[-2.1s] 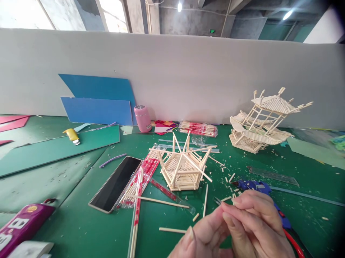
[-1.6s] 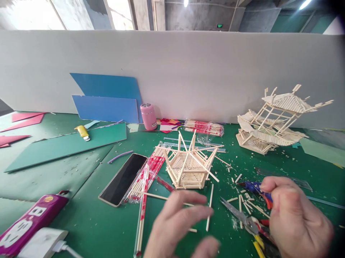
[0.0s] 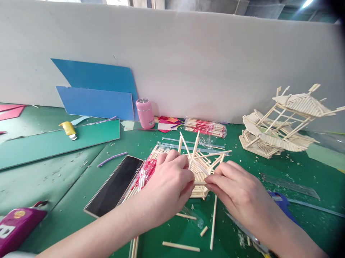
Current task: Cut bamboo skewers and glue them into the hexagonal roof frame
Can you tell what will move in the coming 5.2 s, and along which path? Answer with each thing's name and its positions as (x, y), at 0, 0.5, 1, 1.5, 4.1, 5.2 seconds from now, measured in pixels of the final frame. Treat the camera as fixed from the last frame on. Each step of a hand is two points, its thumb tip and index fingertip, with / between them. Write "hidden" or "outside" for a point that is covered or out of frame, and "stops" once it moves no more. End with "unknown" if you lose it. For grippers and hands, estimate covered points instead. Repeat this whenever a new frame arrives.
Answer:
hexagonal bamboo roof frame: (197, 169) (197, 169) (197, 169) (188, 179) (192, 183) (192, 183)
short cut bamboo skewer: (181, 247) (181, 247) (181, 247) (181, 247) (180, 253) outside
left hand: (191, 179)/(190, 191) (193, 185)/(198, 174) (170, 200)/(174, 182) (199, 218)/(203, 205) outside outside
right hand: (212, 181)/(207, 188) (221, 186)/(216, 165) (221, 203)/(220, 191) (213, 178)/(209, 178) (199, 254)/(190, 256) (200, 254)/outside

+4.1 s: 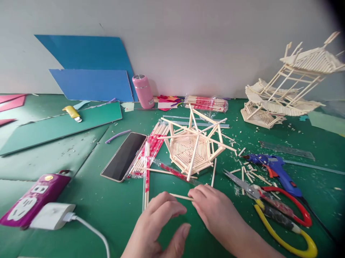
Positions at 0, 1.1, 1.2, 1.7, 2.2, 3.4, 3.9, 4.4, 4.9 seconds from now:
hexagonal bamboo roof frame: (191, 148) (191, 148) (191, 148) (190, 147) (190, 146) (185, 144) stops
short cut bamboo skewer: (182, 197) (191, 213) (195, 214) (225, 172) (209, 174) (186, 151) (185, 149) stops
left hand: (179, 231)/(185, 220) (182, 209)/(180, 214) (185, 209)/(181, 218) (191, 174)/(189, 162) (181, 164)/(184, 165) (179, 159)/(182, 154) (180, 158)/(184, 157) stops
right hand: (198, 201)/(191, 203) (199, 201)/(198, 207) (204, 202)/(204, 210) (227, 175)/(225, 180) (216, 178)/(213, 183) (209, 152)/(203, 158) (210, 152)/(202, 155) (208, 152)/(201, 156) (208, 151)/(199, 154)

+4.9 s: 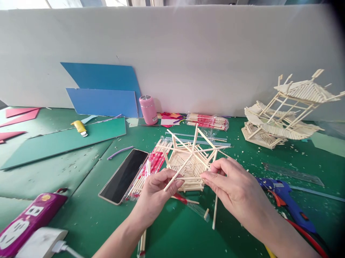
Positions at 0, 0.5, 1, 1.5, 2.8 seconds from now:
right hand: (211, 177)/(202, 180) (217, 181)/(208, 167) (215, 184)/(219, 188) (204, 182)/(196, 183) (203, 176)/(193, 177)

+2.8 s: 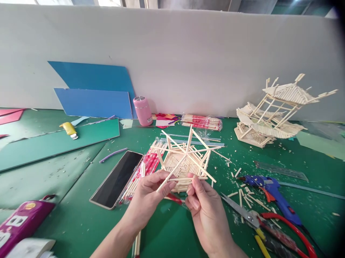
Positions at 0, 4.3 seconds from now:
left hand: (177, 183)/(178, 181) (201, 183)/(200, 199)
right hand: (196, 176)/(187, 177) (187, 186)/(186, 202)

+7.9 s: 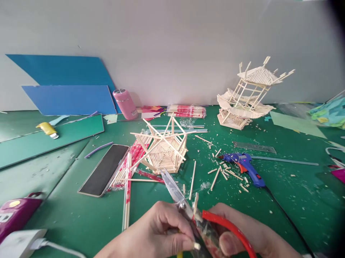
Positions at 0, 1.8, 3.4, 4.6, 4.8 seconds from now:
short cut bamboo skewer: (196, 246) outside (176, 199) (180, 194) (181, 192)
scissors with red and yellow handles: (186, 207) (186, 223) (165, 186) (167, 181) (166, 180)
white padding strip: (196, 204) (201, 226) (200, 193) (211, 195) (214, 195)
left hand: (201, 244)/(211, 252) outside (177, 199)/(180, 207) (178, 196)/(183, 201) (180, 197)/(184, 199)
right hand: (226, 252)/(212, 252) outside (210, 210)/(207, 207) unknown

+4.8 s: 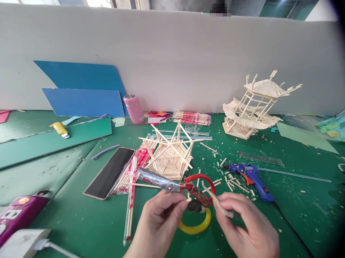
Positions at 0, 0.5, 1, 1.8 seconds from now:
short cut bamboo skewer: (188, 200) (197, 210) (201, 208) (206, 210)
scissors with red and yellow handles: (176, 187) (183, 193) (188, 192) (192, 194)
white padding strip: (222, 206) (203, 202) (205, 197) (211, 198)
left hand: (187, 206)/(191, 208) (192, 213)/(200, 216) (196, 210)/(205, 218) (200, 211)/(209, 218)
right hand: (220, 205)/(220, 210) (208, 204)/(204, 192) (207, 201)/(199, 193) (203, 197)/(204, 196)

